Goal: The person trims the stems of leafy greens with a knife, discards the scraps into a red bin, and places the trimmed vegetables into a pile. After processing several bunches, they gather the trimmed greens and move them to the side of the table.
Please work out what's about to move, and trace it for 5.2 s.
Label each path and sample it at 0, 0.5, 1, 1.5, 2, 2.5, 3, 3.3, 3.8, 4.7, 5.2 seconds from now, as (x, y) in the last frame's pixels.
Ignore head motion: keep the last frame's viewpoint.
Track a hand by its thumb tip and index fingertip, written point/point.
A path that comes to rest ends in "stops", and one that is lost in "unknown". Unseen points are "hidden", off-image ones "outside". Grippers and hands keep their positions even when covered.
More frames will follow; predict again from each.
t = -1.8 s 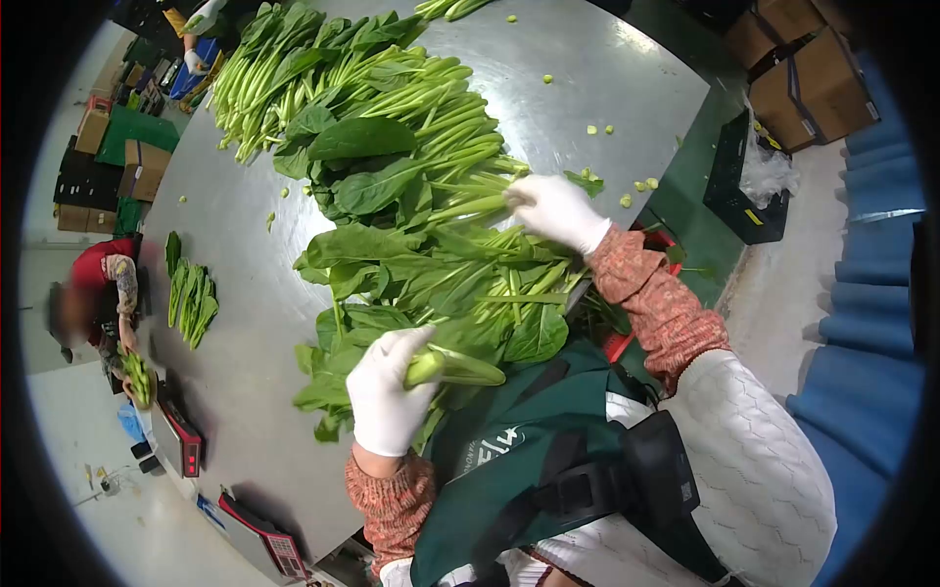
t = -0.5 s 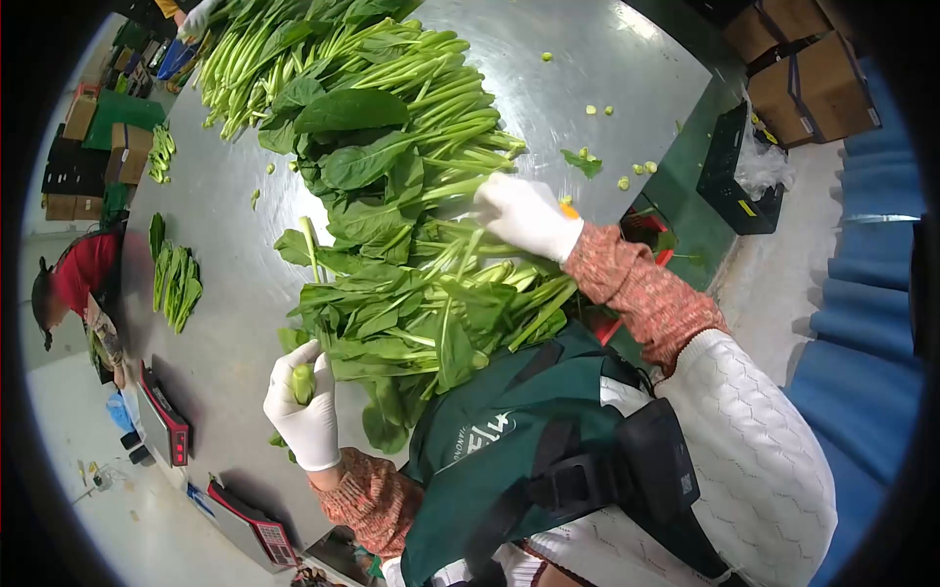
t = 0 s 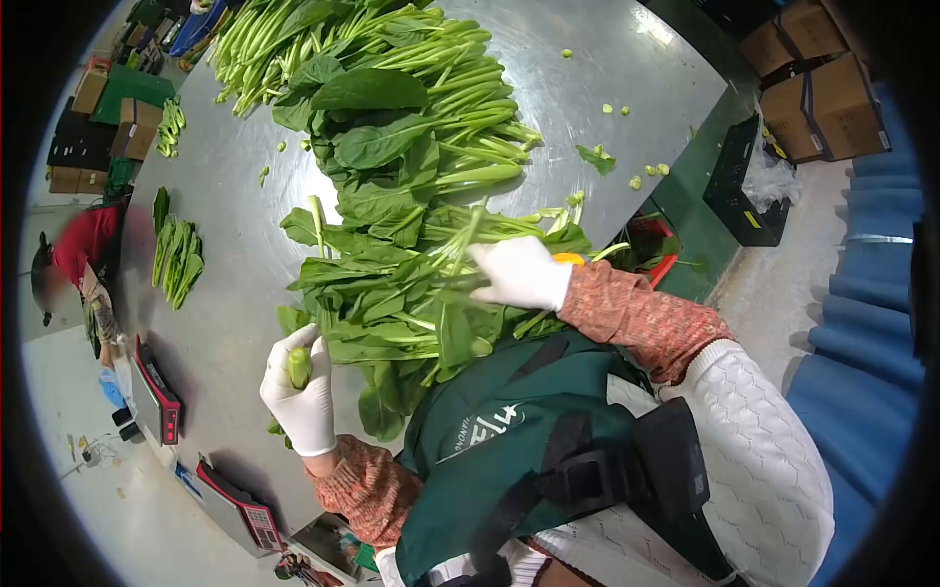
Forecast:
knife with orange handle: (536, 264) (506, 208) (493, 213) (505, 199) (460, 249) (421, 250) (424, 264) (422, 280) (447, 296) (497, 205) (569, 146)
bunch of leafy greens: (298, 365) (275, 381) (292, 384) (286, 389) (337, 359) (340, 346) (331, 338) (350, 340) (359, 350) (251, 395) (248, 402)
left hand: (317, 343)/(312, 332) (287, 354)/(281, 346) (303, 346)/(295, 339) (290, 351)/(281, 344) (370, 320)/(353, 287) (368, 334)/(353, 306) (370, 335)/(340, 292) (393, 344)/(371, 297) (386, 344)/(374, 316) (248, 364)/(237, 362) (241, 368)/(233, 369)
right hand: (479, 291)/(486, 261) (481, 237)/(473, 242) (456, 251)/(444, 222) (452, 236)/(440, 214) (425, 299)/(394, 269) (446, 250)/(401, 215) (387, 312)/(371, 286) (389, 327)/(357, 305) (431, 320)/(429, 303) (498, 202)/(474, 186) (522, 158)/(513, 145)

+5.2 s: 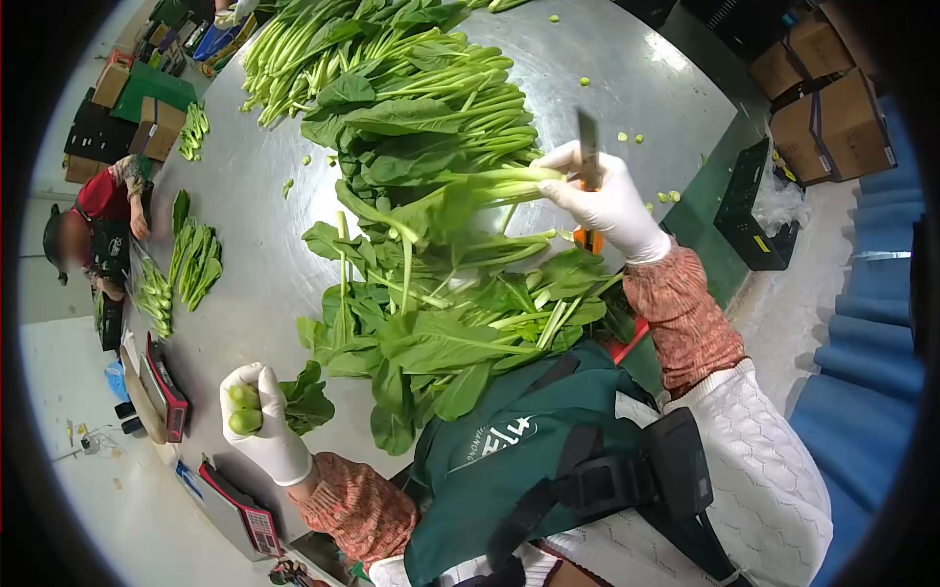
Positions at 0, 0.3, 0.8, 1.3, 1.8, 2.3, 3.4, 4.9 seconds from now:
knife with orange handle: (589, 176) (524, 242) (466, 288) (453, 254) (449, 293) hidden (447, 300) (603, 116)
bunch of leafy greens: (270, 405) (345, 387) (383, 350) (378, 355) (377, 340) (275, 374) (376, 347) (309, 359)
left hand: (266, 371)/(257, 371) (383, 344)/(376, 327) (405, 337)/(391, 311) (407, 356)/(396, 335) (386, 337)/(376, 316) (192, 407)/(178, 376) (408, 329)/(392, 309) (326, 327)/(312, 313)
right hand: (545, 186)/(537, 174) (472, 268)/(457, 234) (470, 277)/(427, 246) (461, 254)/(430, 210) (423, 331)/(429, 303) (523, 149)/(529, 135) (460, 289)/(418, 259) (549, 119)/(545, 116)

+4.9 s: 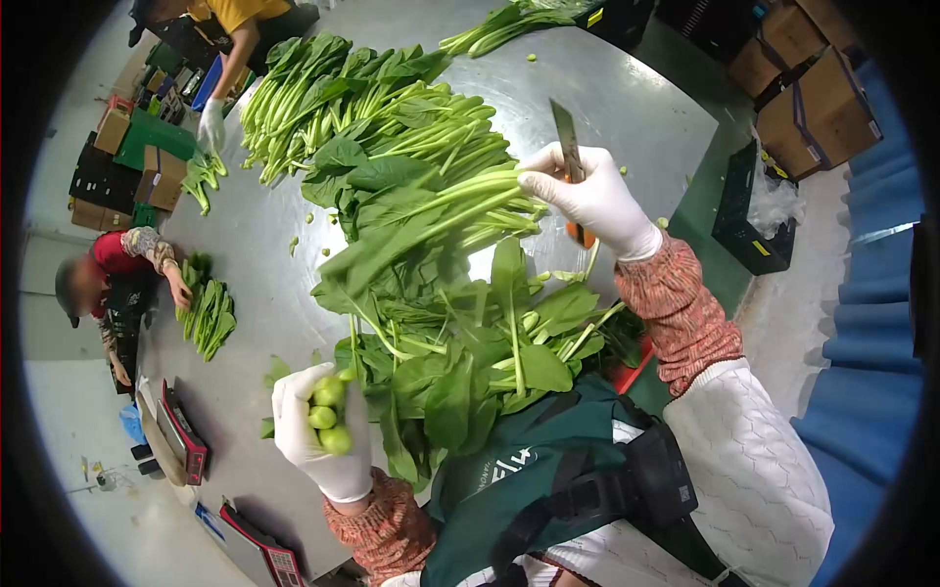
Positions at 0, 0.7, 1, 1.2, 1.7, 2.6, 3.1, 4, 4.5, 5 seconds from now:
knife with orange handle: (573, 169) (481, 345) (472, 307) (437, 345) (493, 304) (552, 260) (627, 298) (491, 363) (482, 356) (512, 283)
bunch of leafy greens: (326, 411) (397, 402) (392, 398) (389, 393) (253, 417) (305, 436) (335, 446) (426, 422) (422, 410) (293, 438)
left hand: (339, 383)/(326, 372) (416, 392)/(407, 362) (399, 387)/(387, 361) (402, 381)/(384, 359) (200, 430)/(185, 402) (310, 414)/(299, 447) (343, 429)/(335, 424) (462, 427)/(453, 398) (441, 416)/(433, 393) (196, 480)/(178, 433)
right hand: (522, 180)/(519, 175) (463, 345)/(419, 313) (436, 325)/(424, 304) (404, 369)/(388, 347) (498, 231)/(493, 213) (539, 273)/(550, 266) (587, 315)/(583, 316) (480, 356)/(439, 310) (455, 379)/(429, 354) (483, 297)/(476, 301)

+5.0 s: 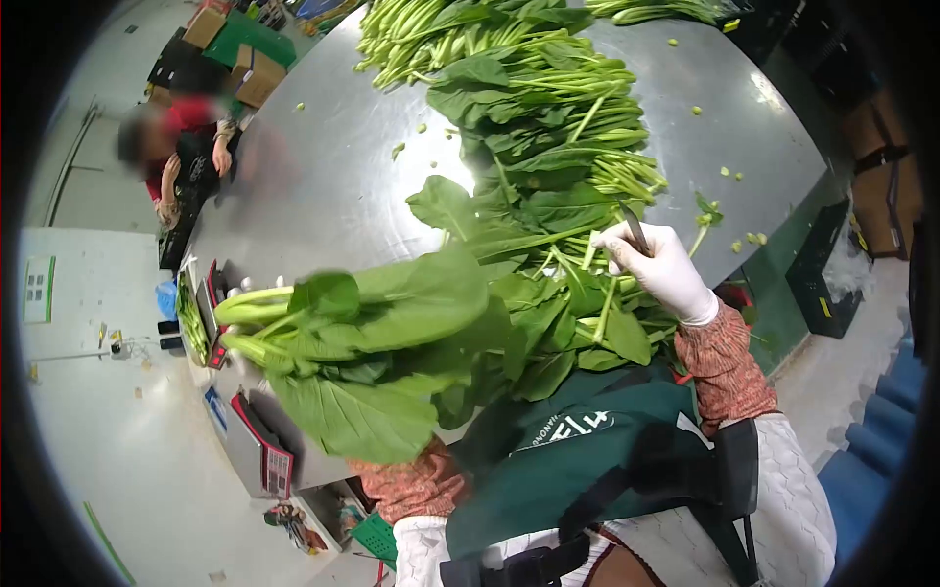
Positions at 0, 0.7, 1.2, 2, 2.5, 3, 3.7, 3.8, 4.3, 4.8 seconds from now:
knife with orange handle: (639, 239) (639, 199) (639, 188) (673, 119) (648, 179) (634, 224) (645, 194) (655, 192) (651, 235) (648, 175)
bunch of leafy greens: (360, 338) (307, 225) (288, 193) stops
bunch of leafy greens: hidden hidden hidden (569, 114) (594, 184) (579, 245) (571, 277) (561, 275) (372, 268) (371, 287)
left hand: (229, 359)/(227, 304) (256, 257)/(265, 250) (288, 250)/(306, 253) (574, 277)/(568, 257) (581, 201)/(591, 158) (586, 234)/(585, 218) (585, 261)/(582, 252) (576, 259)/(572, 249) (366, 232)/(370, 223) (376, 255)/(379, 248)
right hand: (608, 244)/(598, 247) (616, 182)/(608, 190) (619, 192)/(612, 170) (616, 101)/(610, 85) (615, 185)/(614, 178) (625, 226)/(617, 203) (637, 199)/(640, 192) (646, 209)/(650, 207) (633, 260)/(621, 235) (633, 181)/(640, 172)

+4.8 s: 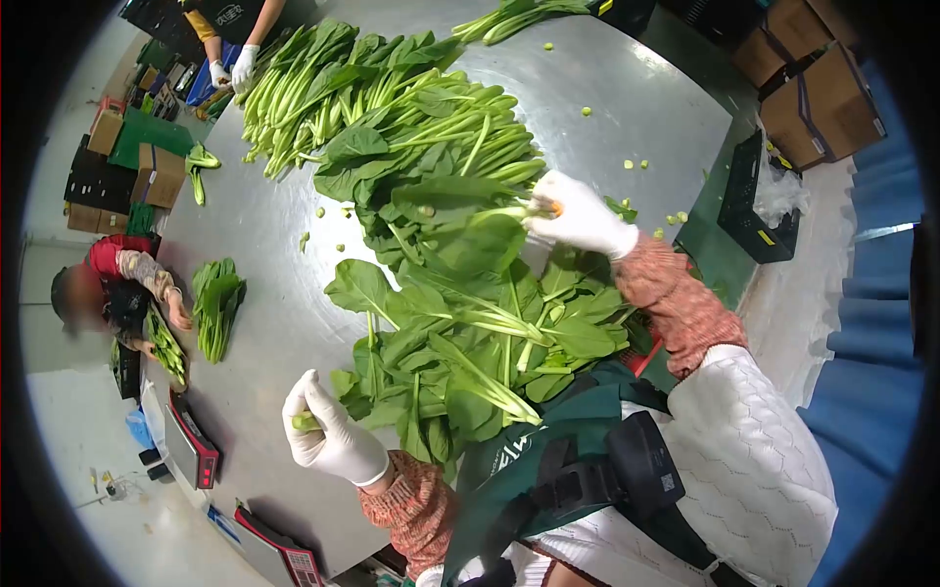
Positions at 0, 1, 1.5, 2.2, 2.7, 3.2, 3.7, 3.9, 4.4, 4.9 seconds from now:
knife with orange handle: (548, 208) (528, 268) (536, 277) (690, 108) (531, 224) (504, 239) (514, 318) (620, 107) (643, 110) (680, 118)
bunch of leafy greens: (317, 414) (422, 339) (420, 342) (324, 382) (315, 381) (300, 432) (303, 446) (303, 457) (311, 459) (297, 463)
left hand: (310, 384)/(311, 376) (437, 330)/(426, 295) (427, 338)/(413, 305) (232, 383)/(233, 348) (215, 431)/(202, 399) (236, 473)/(228, 454) (234, 455)/(234, 446) (227, 457)/(237, 461) (242, 453)/(248, 458) (294, 420)/(288, 421)
right hand: (533, 219)/(538, 207) (492, 287)/(492, 272) (530, 288)/(510, 275) (685, 51)/(676, 29) (531, 221)/(522, 206) (504, 245)/(483, 225) (504, 329)/(480, 318) (575, 74)/(567, 62) (539, 189)/(534, 175) (633, 124)/(623, 136)

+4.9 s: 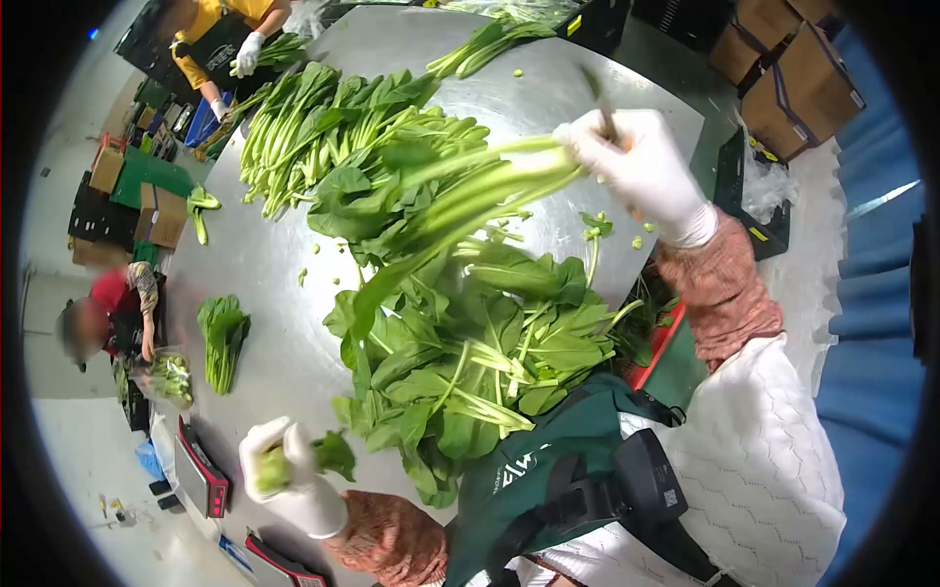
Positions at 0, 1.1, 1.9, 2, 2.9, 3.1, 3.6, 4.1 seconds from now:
knife with orange handle: (609, 125) (489, 351) (527, 146) (519, 145) (458, 317) (444, 344) (471, 325) hidden
bunch of leafy greens: (291, 464) (434, 392) (315, 398) (313, 405) (396, 382) (387, 388) (387, 387) (319, 421)
left hand: (289, 425)/(283, 426) (455, 388)/(430, 360) (319, 382)/(306, 370) (311, 394)/(300, 381) (418, 379)/(400, 356) (393, 374)/(370, 356) (389, 376)/(361, 351) (288, 408)/(268, 390)
right hand: (563, 139)/(561, 152) (463, 377)/(448, 356) (469, 140)/(462, 131) (469, 146)/(466, 140) (431, 336)/(408, 313) (458, 340)/(418, 303) (451, 343)/(431, 321) (499, 213)/(496, 212)

